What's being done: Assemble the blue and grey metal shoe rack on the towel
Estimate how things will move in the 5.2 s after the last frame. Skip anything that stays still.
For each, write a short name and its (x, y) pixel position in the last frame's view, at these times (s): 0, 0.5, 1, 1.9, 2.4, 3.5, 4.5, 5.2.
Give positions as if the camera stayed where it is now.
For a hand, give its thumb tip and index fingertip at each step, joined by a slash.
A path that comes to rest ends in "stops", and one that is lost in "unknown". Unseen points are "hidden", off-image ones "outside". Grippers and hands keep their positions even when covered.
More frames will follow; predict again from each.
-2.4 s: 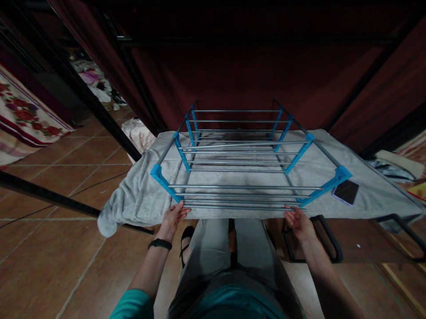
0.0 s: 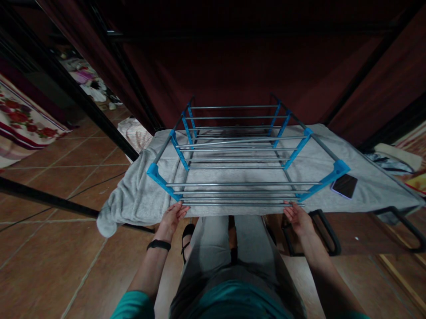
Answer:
grey metal rod: (236, 205) (236, 205) (237, 205) (236, 206) (233, 206) (170, 174) (232, 209) (237, 210)
left hand: (182, 204)/(181, 205) (182, 204)/(182, 204) (182, 204)/(182, 204) (180, 207)/(181, 205) (180, 207)/(182, 205) (212, 202)/(213, 198) (212, 218)/(216, 214) (202, 215)/(205, 213)
right hand: (292, 204)/(293, 205) (292, 204)/(293, 205) (292, 205)/(293, 205) (293, 206)/(294, 205) (296, 205)/(299, 207) (248, 232)/(244, 231) (286, 206)/(288, 201) (305, 206)/(311, 204)

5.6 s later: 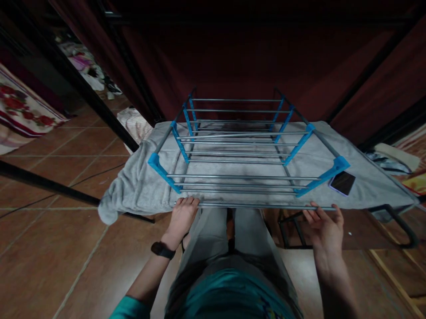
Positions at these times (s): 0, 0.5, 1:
right hand: (315, 209)/(334, 205) (311, 213)/(323, 211) (308, 215)/(319, 216)

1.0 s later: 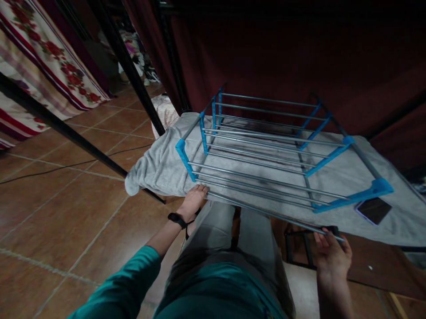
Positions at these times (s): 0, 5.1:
grey metal rod: (268, 213) (250, 217)
left hand: (203, 194)/(206, 194) (232, 192)/(230, 191)

